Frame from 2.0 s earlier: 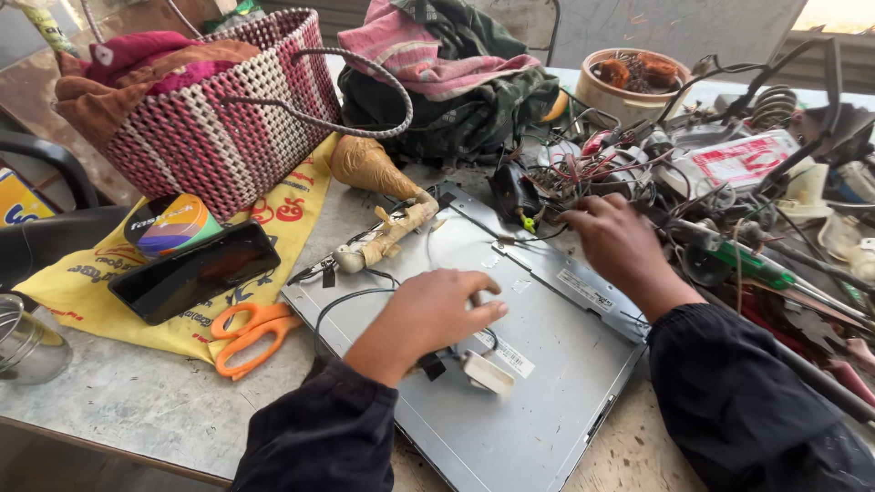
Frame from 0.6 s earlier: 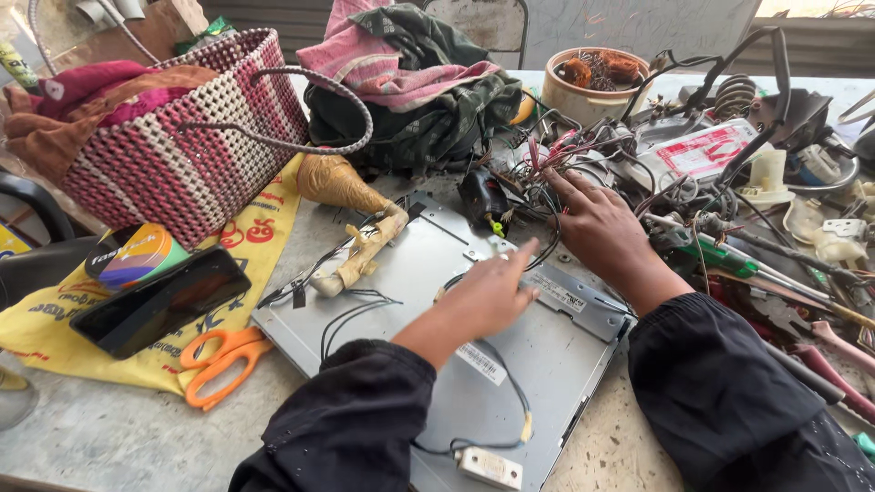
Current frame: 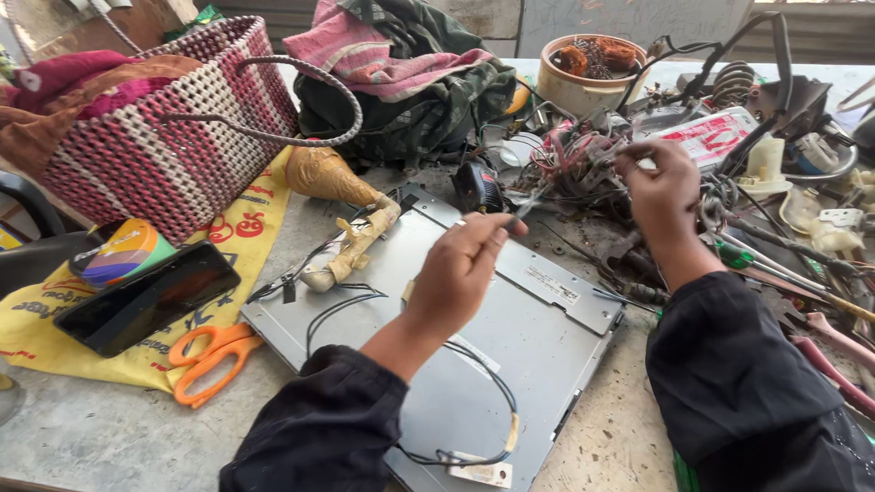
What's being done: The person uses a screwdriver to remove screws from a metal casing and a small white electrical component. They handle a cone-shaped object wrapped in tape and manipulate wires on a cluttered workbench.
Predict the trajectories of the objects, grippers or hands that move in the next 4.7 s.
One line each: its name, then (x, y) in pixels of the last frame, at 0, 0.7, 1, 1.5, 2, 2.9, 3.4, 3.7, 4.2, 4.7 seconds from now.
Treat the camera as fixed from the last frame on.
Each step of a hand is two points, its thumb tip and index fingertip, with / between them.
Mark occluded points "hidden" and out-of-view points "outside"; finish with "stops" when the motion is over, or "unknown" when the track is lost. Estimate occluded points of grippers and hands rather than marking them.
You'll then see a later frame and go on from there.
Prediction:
small white electrical switch: (481, 470) (481, 470) (463, 460) (465, 475) stops
black and blue cable with taped joints: (485, 366) (465, 386) (442, 361) (448, 385) (454, 379) (474, 408) (446, 376) (436, 372) (441, 371) (450, 373)
metal motor with tangled wires: (602, 167) (666, 175) (668, 175) (655, 186) (645, 187) (654, 187) (656, 155) (668, 155) (672, 151) (665, 161)
left hand: (504, 228)/(519, 226) (481, 313)/(507, 309) (423, 222)/(443, 213) (497, 310)/(515, 275) (388, 215)/(375, 189) (536, 347)/(537, 323) (473, 243)/(481, 230) (438, 236)/(441, 217) (454, 238)/(460, 220) (485, 256)/(490, 231)
right hand: (616, 154)/(621, 146) (769, 92)/(759, 98) (771, 96)/(756, 101) (760, 134)/(817, 54) (542, 272)/(524, 227) (637, 227)/(624, 212) (657, 161)/(660, 125) (611, 215)/(615, 203) (639, 183)/(631, 172) (720, 147)/(694, 141)

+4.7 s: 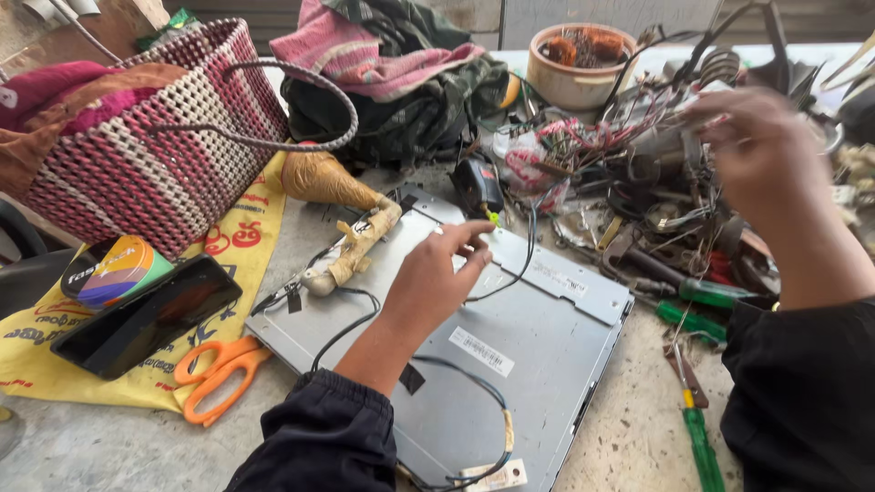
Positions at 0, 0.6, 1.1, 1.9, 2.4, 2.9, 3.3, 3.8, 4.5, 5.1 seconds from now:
small white electrical switch: (494, 476) (497, 471) (554, 398) (617, 319) (591, 363) (519, 280) (505, 280) (544, 306) hidden hidden
green screwdriver with yellow collar: (694, 424) (694, 424) (694, 424) (694, 424) (694, 424) (690, 445) (666, 346) (618, 329) (586, 301) (585, 309)
black and blue cable with taped joints: (462, 372) (504, 292) (563, 396) (535, 224) (523, 257) (438, 234) (432, 224) (513, 262) (512, 259) (508, 257)
left hand: (488, 252)/(492, 227) (488, 212)/(491, 184) (619, 372)/(599, 315) (565, 322)/(584, 293) (568, 352)/(592, 335) (511, 298)/(523, 250) (504, 291)/(478, 247) (599, 395)/(577, 337) (557, 320)/(562, 296) (558, 320)/(556, 306)
right hand: (714, 132)/(689, 127) (575, 404)/(530, 399) (664, 299)/(649, 249) (629, 344)/(607, 295) (610, 372)/(576, 333) (655, 421)/(690, 408) (637, 317)/(631, 314) (654, 316)/(636, 304) (673, 332)/(647, 307) (660, 336)/(635, 304)

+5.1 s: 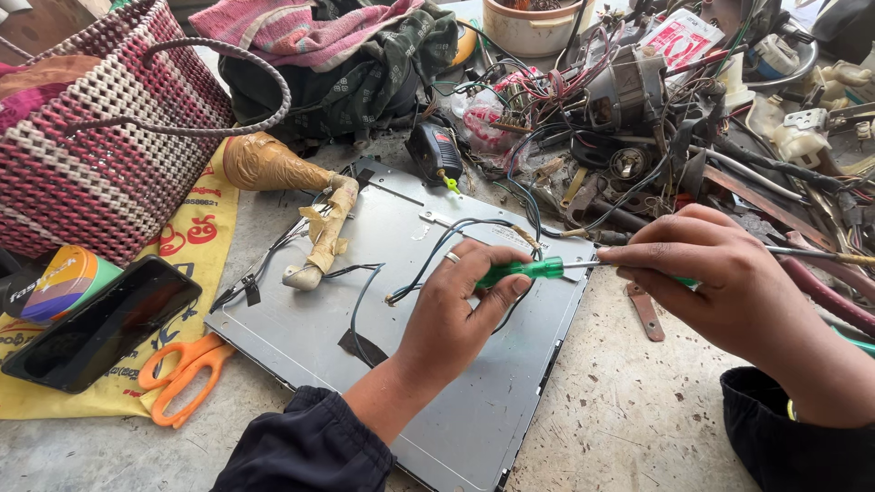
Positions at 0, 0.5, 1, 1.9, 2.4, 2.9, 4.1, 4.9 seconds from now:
small white electrical switch: hidden (512, 267) (511, 266) (518, 274) (556, 284) (555, 313) (481, 253) (481, 247)
green screwdriver with yellow collar: (544, 268) (558, 295) (559, 299) (603, 284) (596, 284) (612, 329) (569, 309) (573, 305)
black and blue cable with taped joints: (468, 223) (466, 223) (470, 225) (440, 213) (456, 226) (438, 266) (376, 266) (365, 270)
left hand: (526, 282)/(524, 267) (539, 298)/(537, 304) (548, 316)/(533, 296) (509, 300)/(493, 224) (559, 346)/(591, 319) (553, 341)/(563, 306) (462, 239)/(498, 227) (480, 259)/(492, 234)
right hand: (632, 286)/(604, 256) (609, 303)/(602, 279) (594, 311)/(586, 293) (571, 274)/(562, 262) (554, 307)/(549, 268) (564, 346)/(553, 285) (586, 314)/(554, 286) (580, 312)/(556, 304)

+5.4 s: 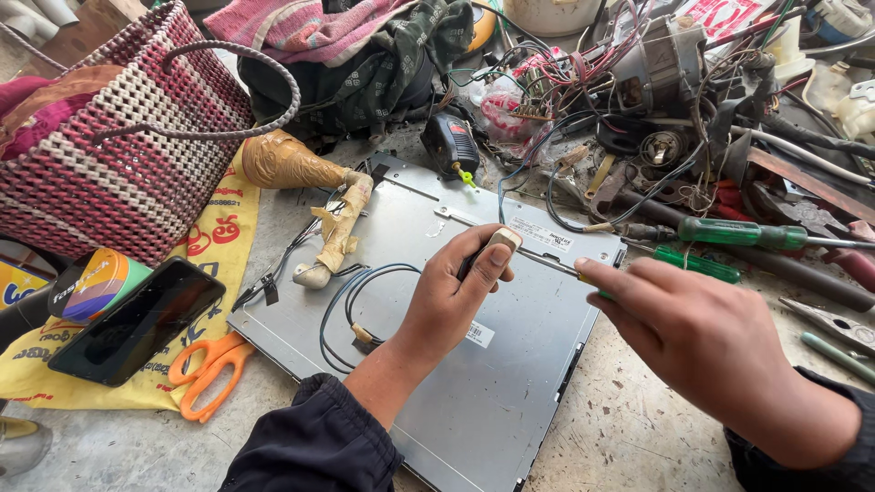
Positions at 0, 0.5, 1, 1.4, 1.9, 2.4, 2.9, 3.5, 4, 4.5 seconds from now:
right hand: (599, 315)/(581, 263) (605, 300)/(597, 267) (609, 297)/(617, 268) (605, 301)/(612, 269) (609, 304)/(610, 266) (594, 311)/(596, 273) (610, 308)/(599, 262) (609, 302)/(607, 268) stops

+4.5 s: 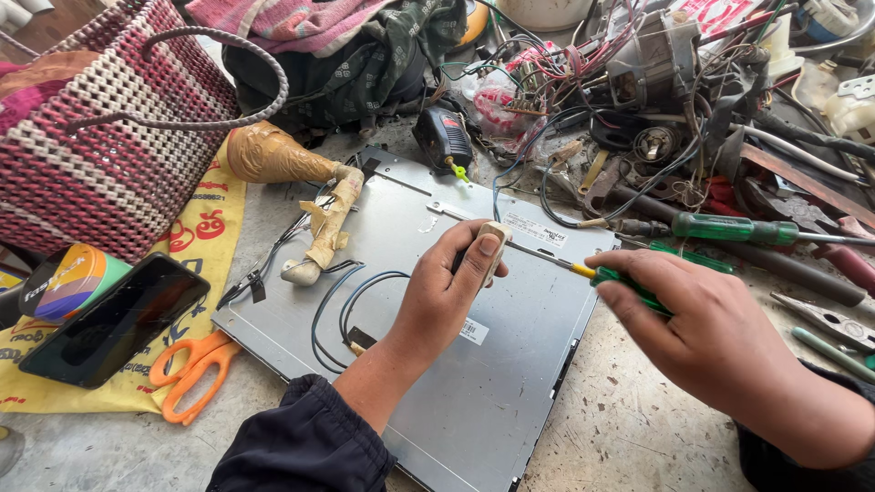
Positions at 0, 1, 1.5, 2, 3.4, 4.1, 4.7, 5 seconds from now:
green screwdriver with yellow collar: (606, 277) (604, 278) (586, 307) (588, 315) (573, 315) (577, 310) stops
black and blue cable with taped joints: (372, 277) (371, 286) (373, 287) (374, 290) (363, 290) stops
left hand: (491, 241)/(507, 239) (503, 243)/(505, 261) (482, 228)/(501, 239) (494, 232)/(511, 249) (493, 238)/(504, 254) stops
right hand: (602, 297)/(601, 259) (604, 293)/(601, 266) (589, 318)/(574, 298) (589, 316)/(575, 308) (575, 339)/(569, 313) (583, 333)/(562, 297) (581, 334)/(590, 299) (579, 340)/(587, 302)

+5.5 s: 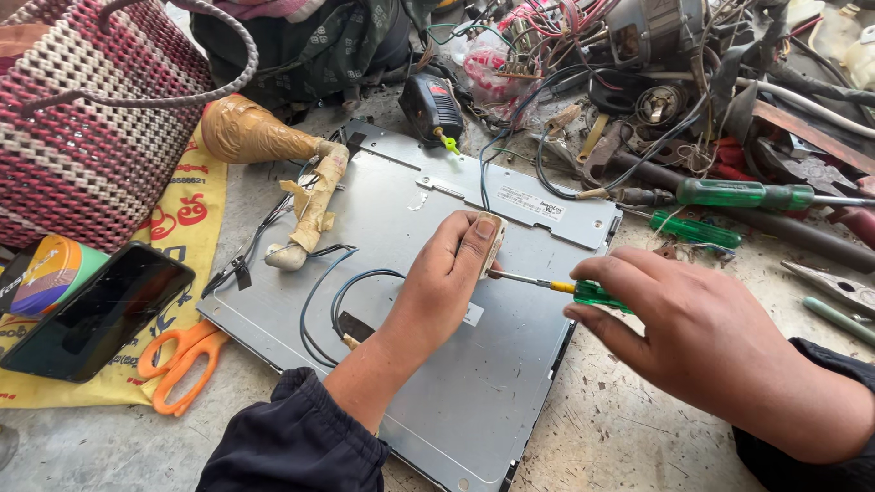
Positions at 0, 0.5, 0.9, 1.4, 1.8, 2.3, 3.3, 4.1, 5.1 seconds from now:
small white electrical switch: (491, 245) (488, 242) (487, 237) (448, 204) (526, 258) (506, 237) (495, 224) (490, 225) (486, 223)
green screwdriver with yellow collar: (587, 291) (584, 290) (580, 286) (517, 314) (663, 181) (620, 220) (634, 272) (599, 277) (588, 284)
black and blue cable with taped joints: (360, 276) (357, 275) (356, 274) (345, 266) (380, 234) (365, 239) (359, 238) (362, 251) (357, 249)
left hand: (484, 223)/(497, 240) (480, 220)/(493, 237) (480, 217)/(491, 232) (432, 179)/(458, 192) (539, 274)/(522, 252) (522, 255)/(504, 229) (510, 225)/(496, 228) (475, 201)/(499, 197) (489, 212)/(497, 207)
right hand: (580, 320)/(586, 281) (579, 318)/(580, 276) (590, 306)/(575, 268) (521, 297)/(479, 306) (667, 183)/(630, 186) (616, 233)/(594, 219) (633, 298)/(640, 280) (586, 301)/(583, 278) (583, 304)/(583, 270)

